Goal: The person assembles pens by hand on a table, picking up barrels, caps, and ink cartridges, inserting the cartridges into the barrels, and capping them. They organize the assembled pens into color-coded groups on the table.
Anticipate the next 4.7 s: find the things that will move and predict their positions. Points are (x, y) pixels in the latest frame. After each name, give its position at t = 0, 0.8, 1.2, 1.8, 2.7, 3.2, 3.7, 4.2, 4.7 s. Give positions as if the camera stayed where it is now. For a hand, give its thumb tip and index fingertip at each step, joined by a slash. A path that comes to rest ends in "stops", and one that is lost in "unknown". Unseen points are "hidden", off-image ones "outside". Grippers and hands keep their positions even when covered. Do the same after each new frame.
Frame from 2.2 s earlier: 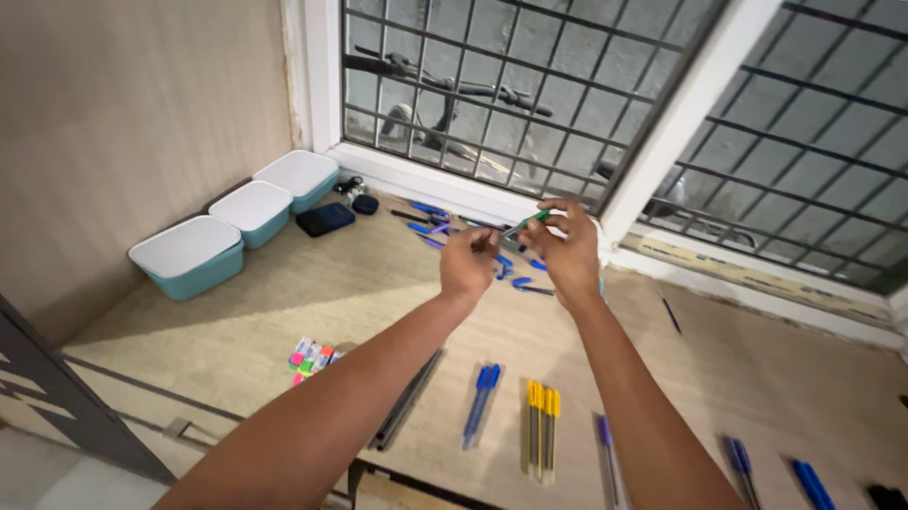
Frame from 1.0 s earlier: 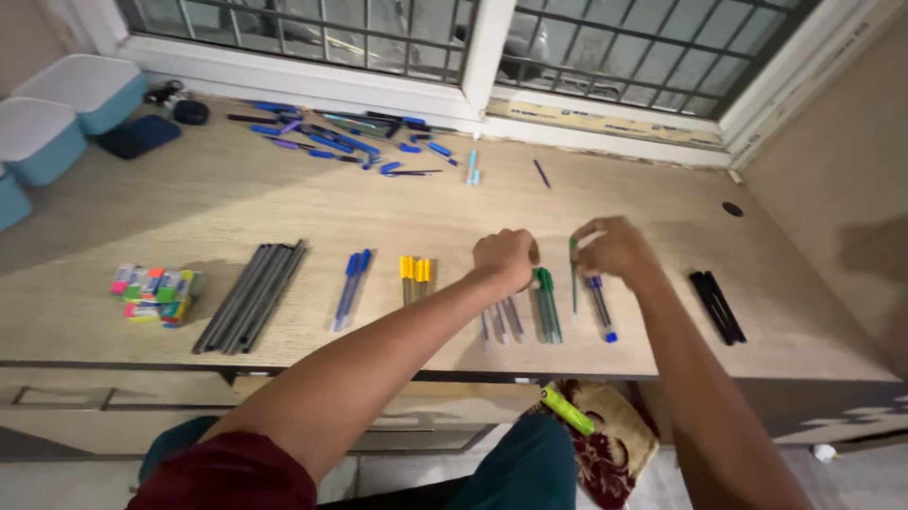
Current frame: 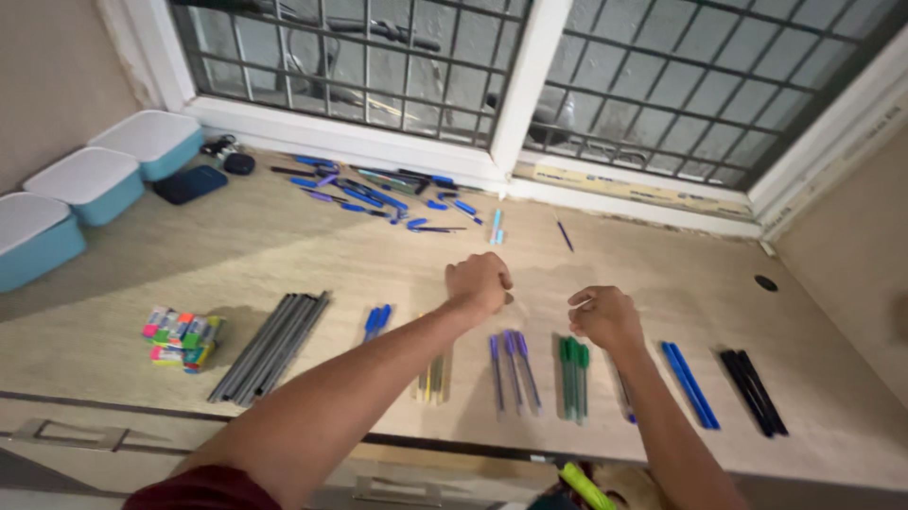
green-capped pen: hidden (460, 181) (457, 178) (441, 180) (445, 173) (523, 181) (598, 348) (586, 373) (583, 366)
left hand: (508, 302)/(507, 290) (443, 179)/(444, 185) (450, 182)/(449, 182) (427, 179)/(429, 178) (439, 177)/(438, 188) (509, 219)/(514, 222) (568, 332)/(568, 318) (567, 341)/(560, 331) (571, 324)/(554, 298)
right hand: (575, 316)/(573, 306) (487, 199)/(477, 192) (475, 186)/(461, 174) (460, 188)/(463, 188) (468, 178)/(465, 168) (518, 182)/(551, 140) (594, 345)/(602, 330) (586, 366)/(589, 345) (581, 317)/(593, 310)

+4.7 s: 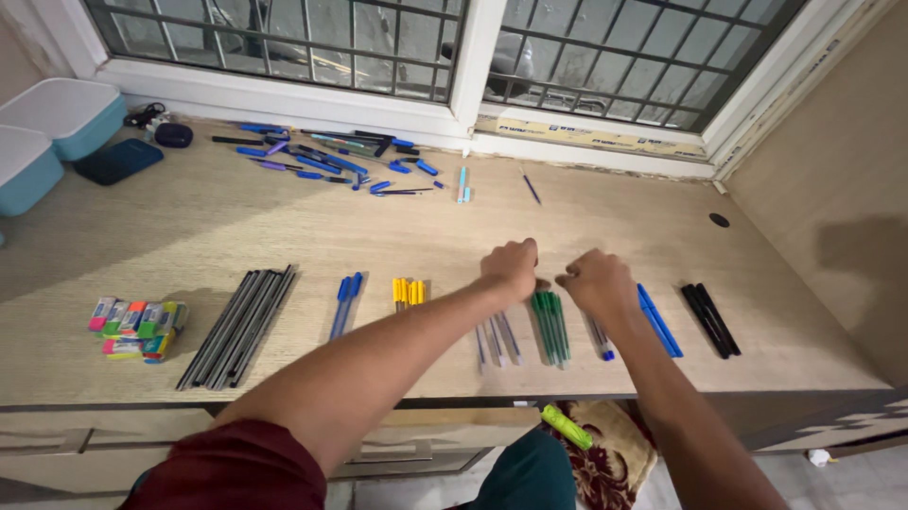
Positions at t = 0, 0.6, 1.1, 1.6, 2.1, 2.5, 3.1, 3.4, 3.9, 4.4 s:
clear pen with blue cap: (348, 307) (348, 307) (342, 329) (345, 335) (351, 324) stops
left hand: (547, 287)/(528, 263) (398, 231)/(386, 230) (328, 255)/(321, 253) (331, 248)/(327, 246) (326, 208)/(329, 210) (364, 205)/(360, 204) (376, 193)/(361, 196) (373, 195)/(361, 197) (323, 179)/(307, 178) (286, 171)/(277, 173)
right hand: (557, 280)/(568, 271) (444, 282)/(443, 271) (346, 319)/(326, 314) (346, 319)/(319, 310) (405, 229)/(401, 223) (411, 196)/(401, 180) (402, 190)/(395, 184) (393, 190)/(388, 176) (389, 186)/(384, 180) (356, 163)/(351, 157)

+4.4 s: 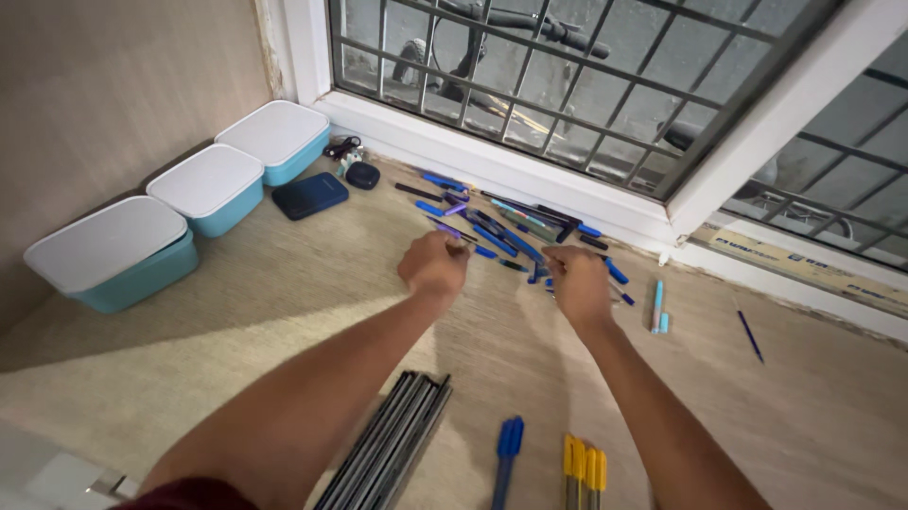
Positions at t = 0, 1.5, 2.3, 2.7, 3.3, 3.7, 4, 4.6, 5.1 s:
blue pen barrel: (521, 245) (519, 269) (518, 274) (531, 277) (537, 274) (563, 287) (563, 291) (560, 292) (553, 282)
blue ink refill: hidden hidden (573, 292) (573, 293) (594, 268) (655, 243) (639, 240) (589, 254) (569, 253)
thin black ink refill: hidden hidden (576, 301) (576, 301) (588, 289) (602, 299) (602, 299) (594, 294) (589, 290)
left hand: (469, 249)/(458, 247) (495, 268)/(488, 262) (531, 283)/(528, 281) (540, 284)/(534, 279) (543, 290)/(543, 278) (562, 296)/(560, 288) (561, 297)/(561, 288) (559, 299)/(560, 287) (550, 297)/(551, 277)
right hand: (550, 259)/(545, 248) (544, 290)/(549, 277) (609, 314)/(606, 302) (607, 313)/(601, 305) (624, 298)/(611, 283) (631, 265)/(626, 264) (611, 261)/(609, 253) (581, 278)/(594, 253) (616, 319)/(613, 302)

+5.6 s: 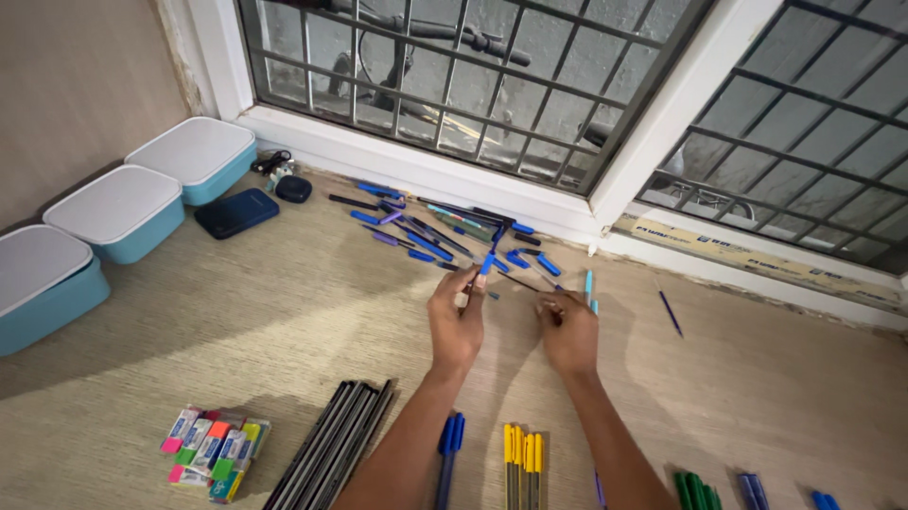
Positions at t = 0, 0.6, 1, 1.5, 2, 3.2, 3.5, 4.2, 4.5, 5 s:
blue pen barrel: (482, 271) (445, 259) (430, 258) (369, 207) (349, 188) (463, 272) (482, 290) stops
blue ink refill: (497, 241) (433, 226) (420, 231) (353, 172) (331, 155) (464, 244) (490, 262) (498, 264) (497, 270) hidden
dark pen grip section: hidden hidden hidden hidden hidden (500, 215) (515, 243) (512, 241) (506, 261) (508, 274)
left hand: (485, 279)/(484, 266) (452, 264)/(446, 258) (433, 265)/(423, 256) (374, 214)/(375, 212) (358, 195)/(352, 199) (455, 291)/(459, 277) (480, 298)/(476, 290) (481, 304)/(476, 294) (479, 304)/(480, 292) (475, 301)/(480, 286)
right hand: (542, 307)/(541, 295) (533, 302)/(529, 286) (477, 253)/(472, 243) (435, 230)/(429, 221) (437, 224)/(435, 214) (496, 221)/(494, 202) (527, 245)/(517, 235) (513, 257)/(500, 235) (500, 277)/(495, 250) (500, 281)/(502, 271)

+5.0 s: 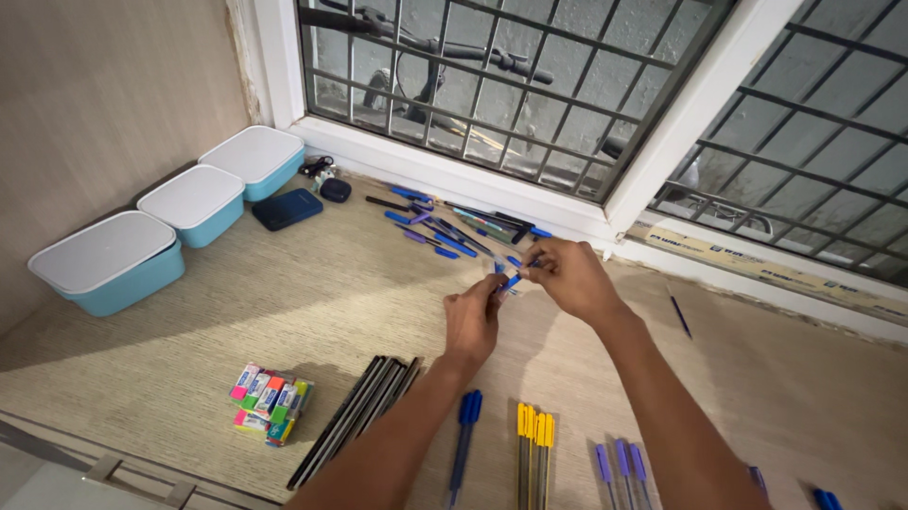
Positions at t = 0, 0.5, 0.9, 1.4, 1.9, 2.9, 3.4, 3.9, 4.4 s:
blue pen barrel: (508, 285) (504, 286) (509, 293) (512, 293) (513, 294) (521, 298) (514, 285) stops
dark pen grip section: (529, 268) (524, 288) (529, 298) (533, 298) (531, 297) (547, 300) (540, 274) stops
blue pen cap: (566, 268) (566, 268) (566, 268) (566, 268) (566, 268) (566, 268) (566, 268) (562, 265) (591, 273)
right hand: (522, 274)/(524, 265) (536, 290)/(532, 282) (542, 295)/(537, 310) (547, 293)/(545, 307) (538, 302)/(538, 300) (551, 295)/(546, 307) (585, 272)/(576, 282) (575, 268)/(569, 261) (600, 283)/(596, 269)

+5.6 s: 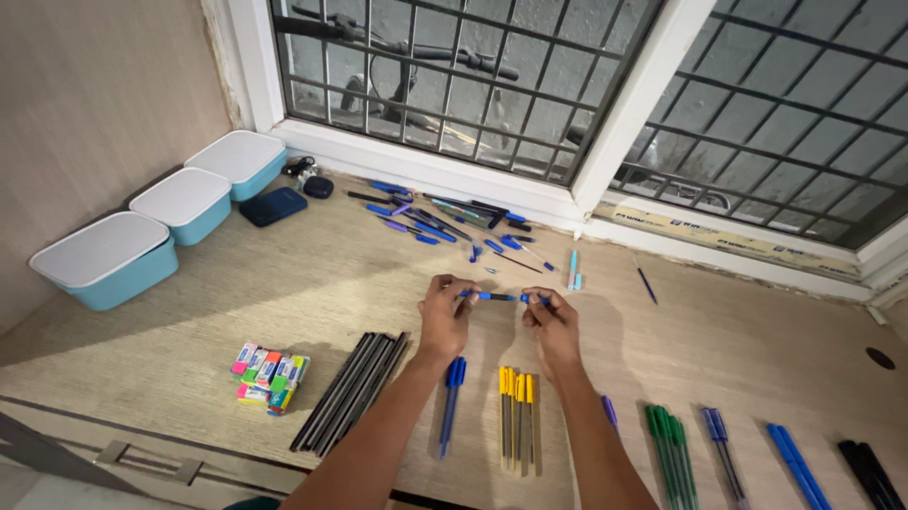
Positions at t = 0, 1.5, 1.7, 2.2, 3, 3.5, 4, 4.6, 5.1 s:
blue pen barrel: (481, 296) (610, 291) (663, 299) (814, 379) (843, 490) (842, 492) (843, 490) (831, 484) (831, 484)
blue pen cap: (533, 299) (633, 272) (685, 268) (801, 335) (817, 441) (815, 450) (816, 449) (804, 443) (804, 443)
left hand: (476, 299)/(478, 290) (586, 298)/(593, 297) (640, 311)/(642, 314) (790, 403)/(798, 402) (776, 431)/(773, 420) (777, 437)/(775, 423) (774, 429)/(777, 420) (547, 342)/(542, 329) (439, 380)/(436, 362)
right hand: (530, 297)/(524, 293) (642, 256)/(636, 249) (673, 271)/(679, 242) (796, 349)/(797, 328) (819, 442)/(811, 434) (810, 438)/(809, 430) (824, 442)/(822, 438) (584, 382)/(569, 365) (478, 370)/(472, 354)

